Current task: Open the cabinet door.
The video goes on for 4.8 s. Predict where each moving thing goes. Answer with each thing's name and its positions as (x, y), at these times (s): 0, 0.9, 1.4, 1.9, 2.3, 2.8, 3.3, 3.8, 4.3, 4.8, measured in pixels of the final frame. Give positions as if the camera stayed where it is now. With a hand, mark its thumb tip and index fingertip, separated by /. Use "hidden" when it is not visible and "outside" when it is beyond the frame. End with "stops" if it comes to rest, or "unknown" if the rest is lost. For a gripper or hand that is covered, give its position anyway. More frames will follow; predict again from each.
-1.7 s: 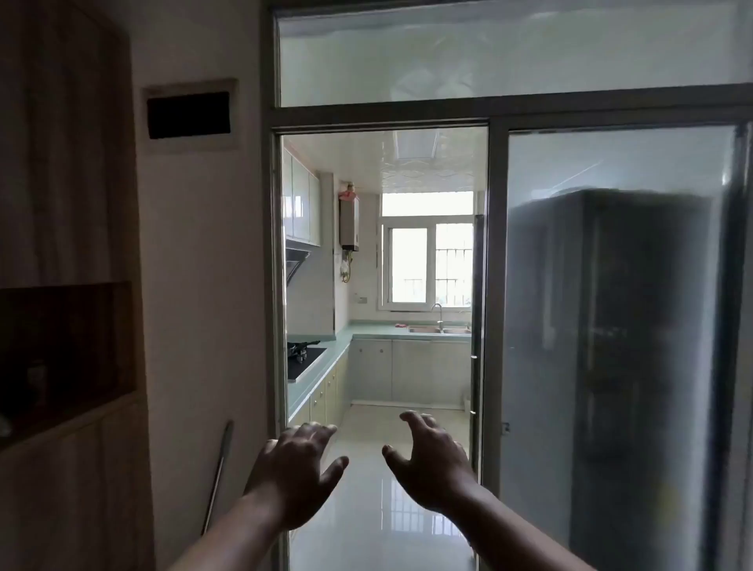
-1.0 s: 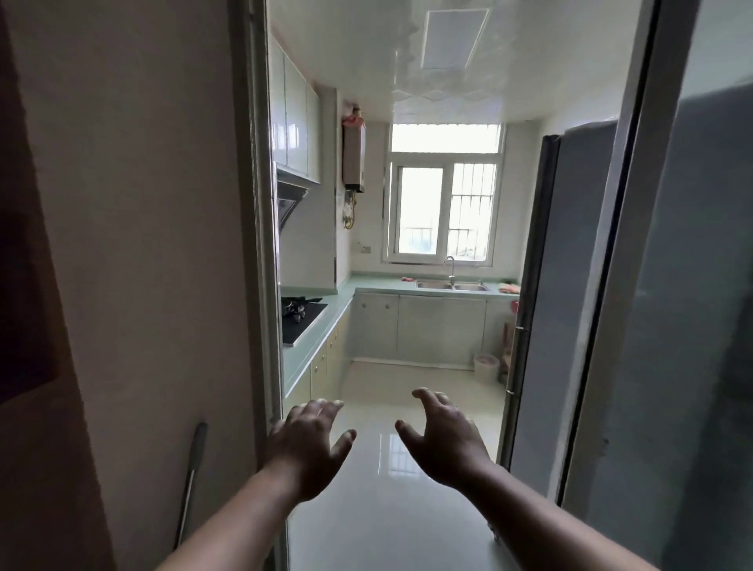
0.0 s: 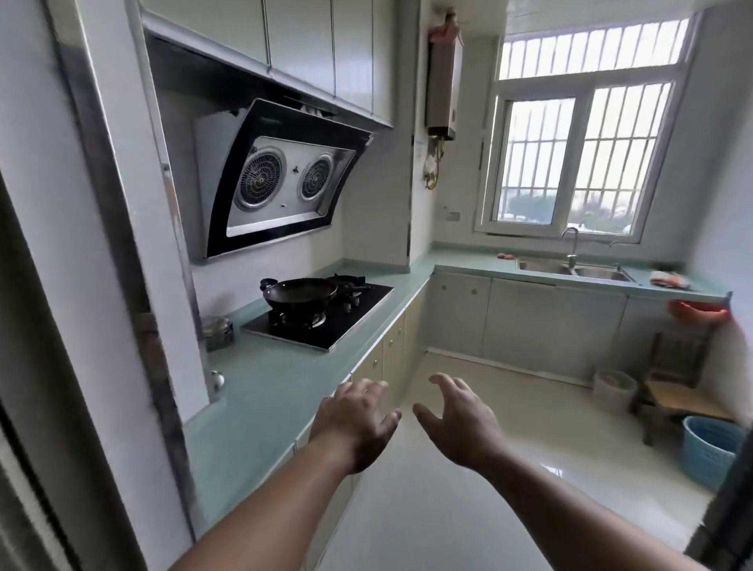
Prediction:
pale green cabinet door: hidden (326, 467) (326, 467) (326, 467) (326, 467) (326, 467) (342, 483) (361, 483) (373, 488) (373, 525)
left hand: (398, 405)/(387, 376) (369, 320)/(356, 315) (344, 334)/(324, 334) (330, 355)/(311, 359) (343, 383)/(324, 391) (300, 450)/(294, 447) (295, 454)/(288, 447) (305, 443)/(301, 451) (330, 481)/(324, 488) (344, 555)/(336, 563)
right hand: (413, 400)/(428, 371) (382, 316)/(382, 306) (354, 328)/(346, 319) (337, 348)/(324, 343) (348, 379)/(333, 377) (325, 444)/(311, 441) (320, 451)/(307, 448) (329, 431)/(324, 435) (309, 480)/(308, 497) (318, 544)/(306, 549)

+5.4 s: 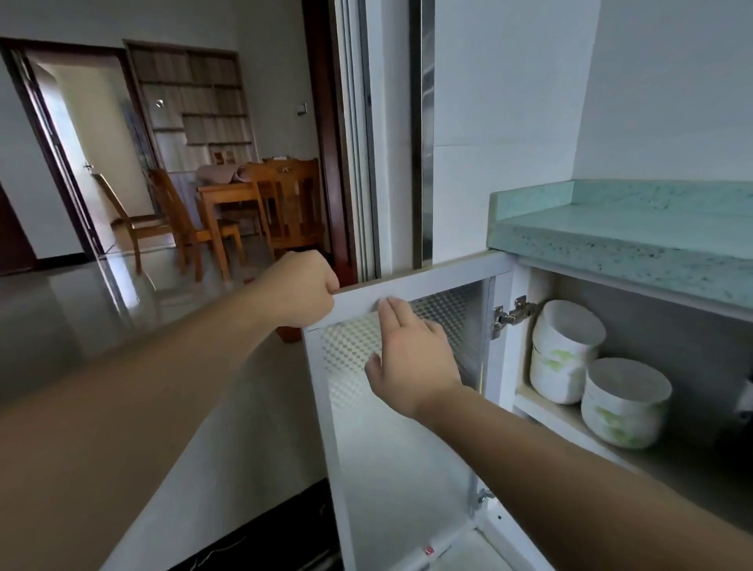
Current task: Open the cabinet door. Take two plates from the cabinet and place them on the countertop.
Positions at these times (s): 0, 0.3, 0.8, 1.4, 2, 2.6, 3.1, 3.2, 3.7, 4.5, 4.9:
pale green cabinet door: (406, 433) (406, 420) (507, 442) stops
left hand: (309, 299)/(322, 306) (413, 303)/(418, 298) (746, 419)/outside outside unknown
right hand: (367, 350)/(375, 292) (476, 379)/(471, 341) outside outside outside unknown

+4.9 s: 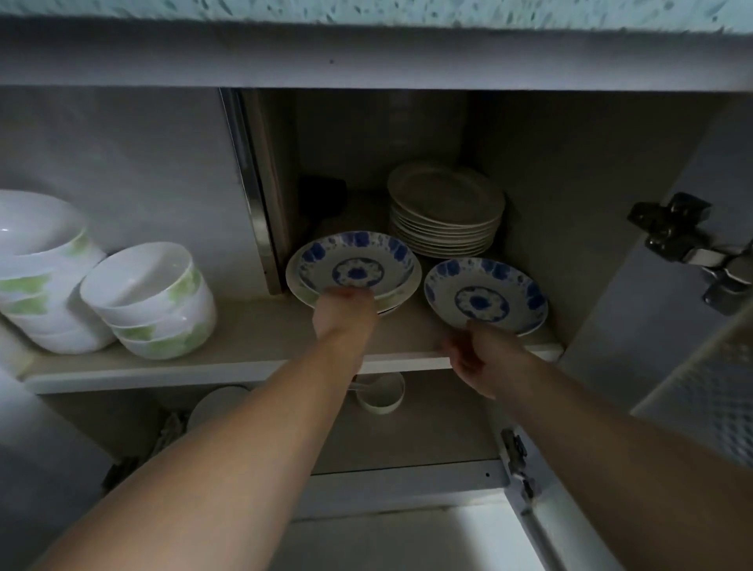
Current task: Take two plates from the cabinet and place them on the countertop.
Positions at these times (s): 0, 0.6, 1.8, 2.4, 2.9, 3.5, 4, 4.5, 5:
blue and white floral plate: (355, 266) (357, 265) (355, 274) (346, 280) (351, 280) (314, 262) (250, 255) outside hidden
blue and white floral plate: (485, 299) (488, 296) (491, 300) (490, 310) (493, 308) (512, 282) (457, 241) (499, 153) hidden
left hand: (365, 288)/(363, 291) (361, 290)/(362, 295) (334, 279)/(338, 306) (320, 291)/(333, 311) (308, 283)/(317, 297) (290, 290)/(288, 286) (190, 298)/(205, 300) outside unknown
right hand: (462, 324)/(456, 332) (480, 326)/(468, 329) (492, 326)/(480, 336) (494, 337)/(486, 347) (500, 329)/(491, 343) (522, 317)/(514, 322) (485, 293)/(474, 303) (590, 376)/(581, 337) unknown

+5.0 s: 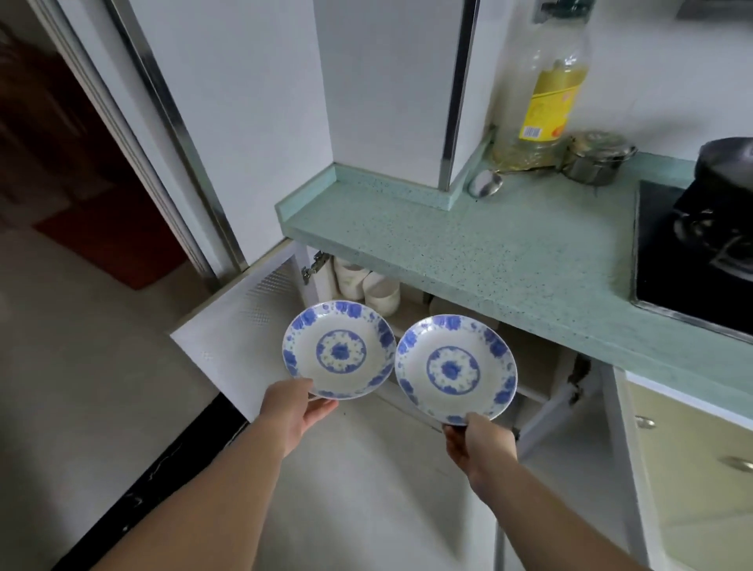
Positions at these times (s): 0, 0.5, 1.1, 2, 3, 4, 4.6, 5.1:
blue and white floral plate: (339, 350) (447, 300) outside hidden hidden hidden hidden hidden
blue and white floral plate: (455, 369) (708, 328) hidden hidden hidden hidden hidden hidden
left hand: (319, 387)/(324, 375) (400, 352)/(396, 329) outside unknown
right hand: (465, 423)/(459, 417) (729, 399)/(710, 408) unknown

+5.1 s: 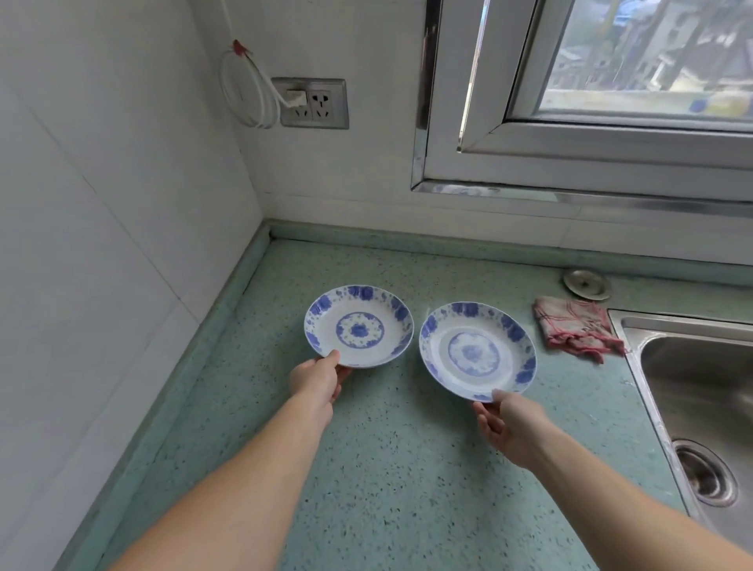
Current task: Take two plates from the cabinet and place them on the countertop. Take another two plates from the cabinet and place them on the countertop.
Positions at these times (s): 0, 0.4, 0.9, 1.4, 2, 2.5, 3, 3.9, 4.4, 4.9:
blue and white floral plate: (359, 326) (358, 318) (361, 308) (364, 295) (371, 274) (372, 271) (372, 271) (372, 271) hidden hidden
blue and white floral plate: (478, 351) (473, 333) (469, 321) (470, 307) (468, 284) (467, 280) (467, 280) hidden hidden hidden
left hand: (335, 352)/(335, 359) (334, 343)/(336, 348) (338, 330)/(335, 331) (343, 323)/(335, 323) (347, 285)/(348, 289) (350, 285)/(347, 283) (374, 286)/(368, 258) unknown
right hand: (489, 395)/(482, 398) (484, 375)/(476, 376) (481, 356)/(472, 369) (486, 341)/(473, 351) (485, 323)/(470, 322) (480, 310)/(464, 321) (459, 278)/(461, 271) unknown

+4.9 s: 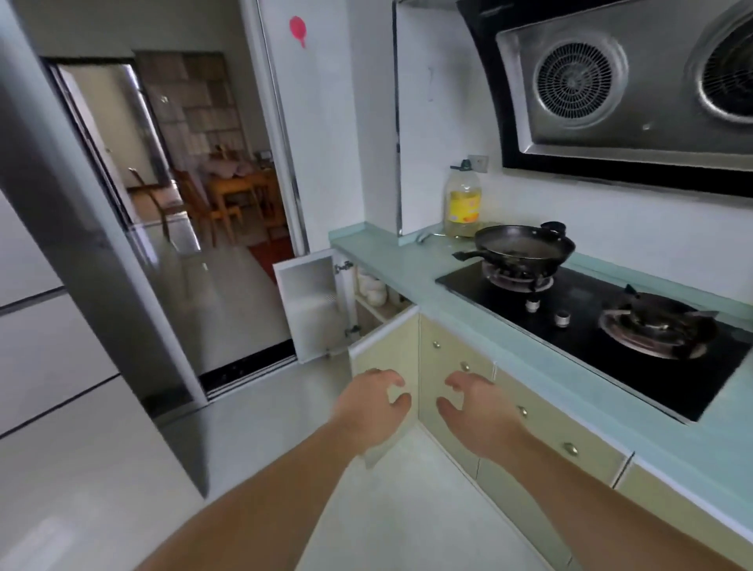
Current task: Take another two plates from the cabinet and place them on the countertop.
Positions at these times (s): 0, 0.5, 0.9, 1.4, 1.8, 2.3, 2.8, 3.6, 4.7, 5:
left hand: (409, 394)/(406, 384) (294, 380)/(296, 370) (248, 340)/(253, 334) (286, 290)/(290, 289) (313, 253)/(316, 253) (330, 235)/(335, 236) (340, 239)/(345, 241) (355, 287)/(360, 288) (385, 309)/(380, 313) (385, 309)/(383, 314)
right hand: (438, 391)/(443, 373) (326, 371)/(332, 355) (278, 336)/(287, 336) (303, 291)/(312, 285) (325, 253)/(331, 254) (337, 238)/(346, 239) (345, 241)/(353, 242) (356, 296)/(360, 299) (403, 319)/(402, 320) (402, 319)/(405, 321)

